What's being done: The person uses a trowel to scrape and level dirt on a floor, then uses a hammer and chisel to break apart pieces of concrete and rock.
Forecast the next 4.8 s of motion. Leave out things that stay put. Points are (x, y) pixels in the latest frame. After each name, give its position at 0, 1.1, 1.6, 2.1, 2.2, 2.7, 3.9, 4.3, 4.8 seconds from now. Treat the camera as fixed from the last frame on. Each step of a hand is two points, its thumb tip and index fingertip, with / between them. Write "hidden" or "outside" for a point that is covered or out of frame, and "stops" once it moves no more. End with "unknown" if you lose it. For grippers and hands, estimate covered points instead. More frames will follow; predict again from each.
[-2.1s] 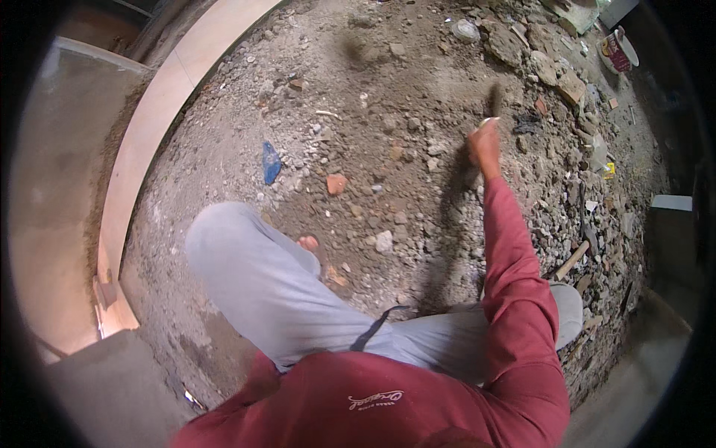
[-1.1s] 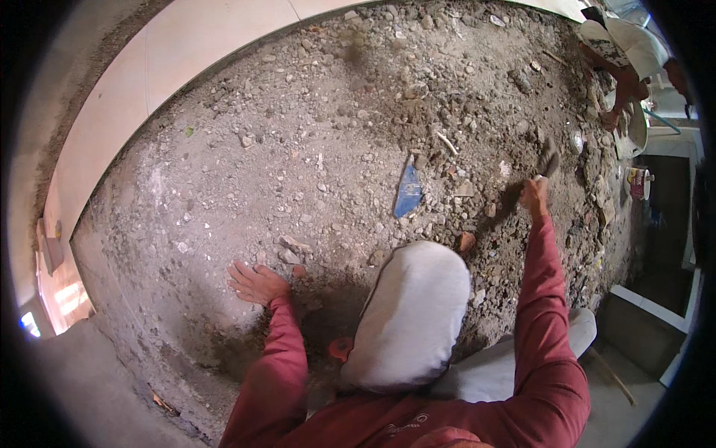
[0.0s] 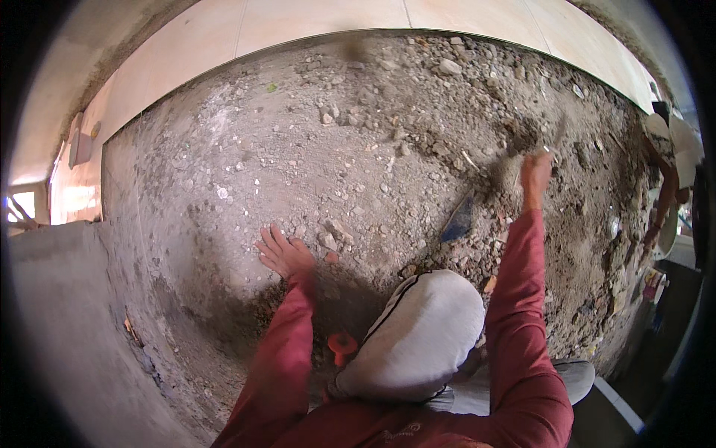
steel trowel with pale wooden handle: (537, 148) (552, 83) (348, 39) (337, 32) (331, 34) (406, 28) (559, 61) (434, 87) (423, 94)
right hand: (524, 152)/(532, 155) (528, 91)/(529, 93) (382, 46)/(375, 35) (371, 31)/(364, 26) (363, 32)/(354, 27) (439, 36)/(430, 26) (574, 68)/(571, 64) (444, 116)/(448, 104) (437, 121)/(441, 114)

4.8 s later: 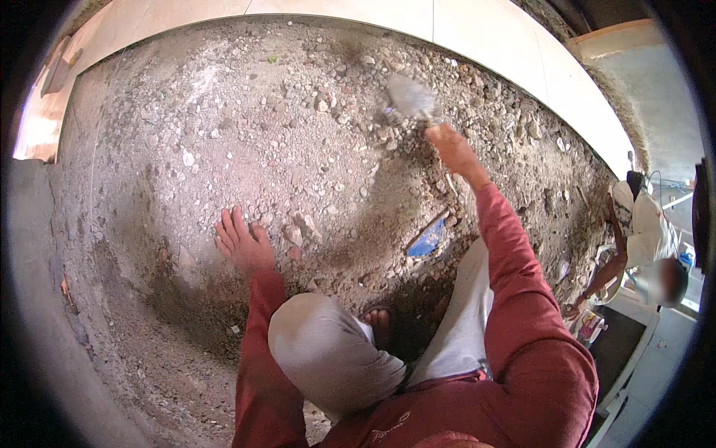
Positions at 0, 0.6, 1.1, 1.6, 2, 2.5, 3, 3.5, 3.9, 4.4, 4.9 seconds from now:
steel trowel with pale wooden handle: (418, 108) (373, 84) (294, 59) (299, 74) (494, 112) (560, 144) (549, 138) (541, 128) (519, 94) (551, 118) (544, 155)
right hand: (426, 138)/(429, 132) (375, 91)/(366, 108) (310, 70)/(318, 77) (318, 99)/(322, 97) (486, 119)/(483, 129) (552, 154)/(554, 152) (538, 151)/(539, 148) (545, 154)/(547, 147) (531, 113)/(536, 106) (567, 142)/(571, 134) (546, 175)/(548, 169)

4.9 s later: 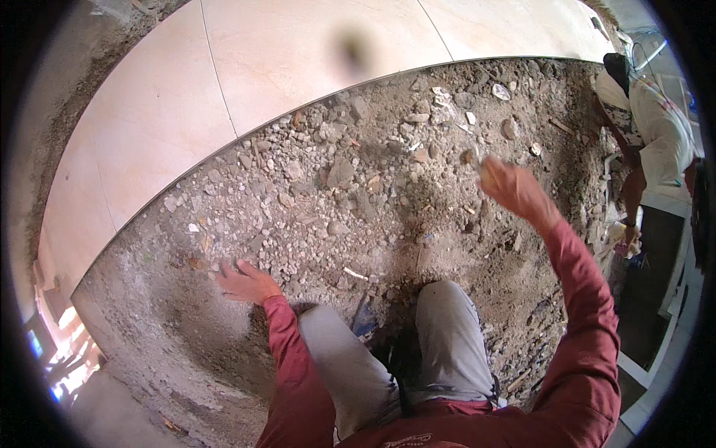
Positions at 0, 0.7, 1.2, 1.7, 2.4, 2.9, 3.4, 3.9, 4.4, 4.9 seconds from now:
steel trowel with pale wooden handle: (479, 151) (473, 136) (445, 96) (431, 86) (463, 97) (419, 85) (447, 97) (438, 95) (390, 94) (407, 89)
left hand: (242, 253)/(223, 254) (267, 118)/(264, 113) (260, 91)/(254, 89) (258, 91)/(253, 90) stops
right hand: (488, 181)/(490, 169) (461, 155)/(443, 153) (427, 102)/(417, 106) (425, 91)/(416, 98) (421, 100)/(414, 107) (407, 93)/(395, 100) (412, 96)/(398, 103) (401, 99)/(388, 108) (378, 105)/(370, 114) (398, 99)/(392, 111)

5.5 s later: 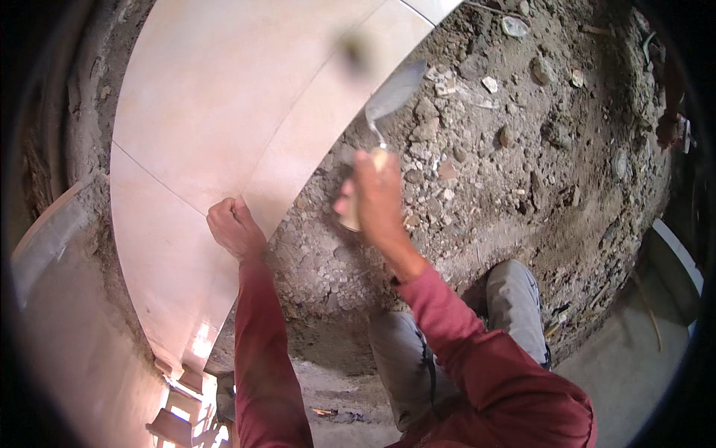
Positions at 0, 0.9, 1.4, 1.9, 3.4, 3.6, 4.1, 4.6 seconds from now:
steel trowel with pale wooden handle: (383, 114) (347, 166) (598, 52) (567, 107) (534, 103) (534, 103) (534, 103) (536, 59)
left hand: (239, 197)/(234, 201) (242, 195)/(237, 197) (274, 231)/(254, 220) (360, 332)/(345, 333) (355, 333)/(348, 340) (354, 335)/(347, 342) (353, 334)/(345, 340) (362, 333)/(356, 339)
right hand: (364, 145)/(364, 155) (341, 201)/(345, 201) (559, 60)/(560, 58) (540, 102)/(539, 89) outside outside (474, 7)/(476, 10) (563, 79)/(564, 62)

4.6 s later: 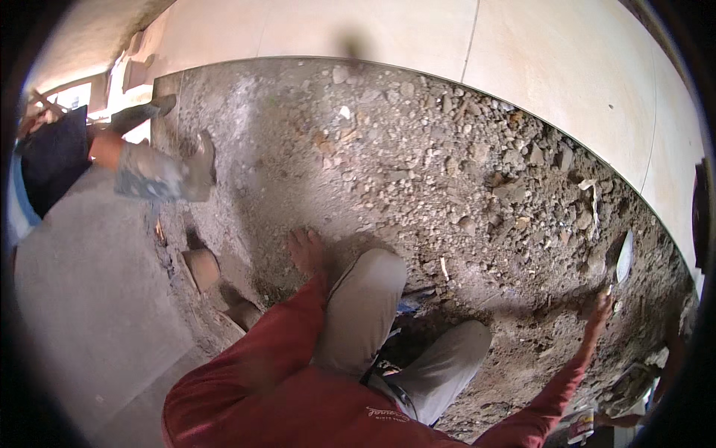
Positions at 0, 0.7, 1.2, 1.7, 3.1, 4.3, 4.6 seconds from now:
steel trowel with pale wooden handle: (620, 269) (508, 246) (383, 265) (327, 274) (451, 417) (503, 436) (477, 420)
left hand: (314, 235)/(299, 231) (319, 232)/(307, 224) (321, 230)/(308, 223) (326, 230)/(314, 222) (369, 255)/(379, 196) outside outside
right hand: (606, 299)/(615, 295) (527, 253)/(545, 238) (455, 245)/(464, 234) (380, 254)/(395, 245) (459, 394)/(467, 391) (503, 419)/(506, 419) (472, 419)/(477, 417)

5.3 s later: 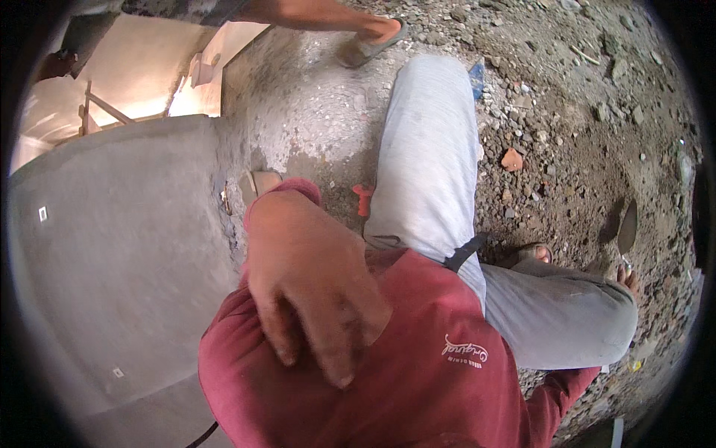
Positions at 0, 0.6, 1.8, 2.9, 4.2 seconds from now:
steel trowel with pale wooden handle: (626, 239) (615, 233) hidden (617, 220) hidden
left hand: (275, 371)/(336, 373) (242, 384)/(315, 421) unknown
right hand: (625, 275)/(627, 270) (617, 268)/(618, 280) (595, 276)/(593, 281) (602, 273)/(602, 276) (561, 379)/(556, 385)

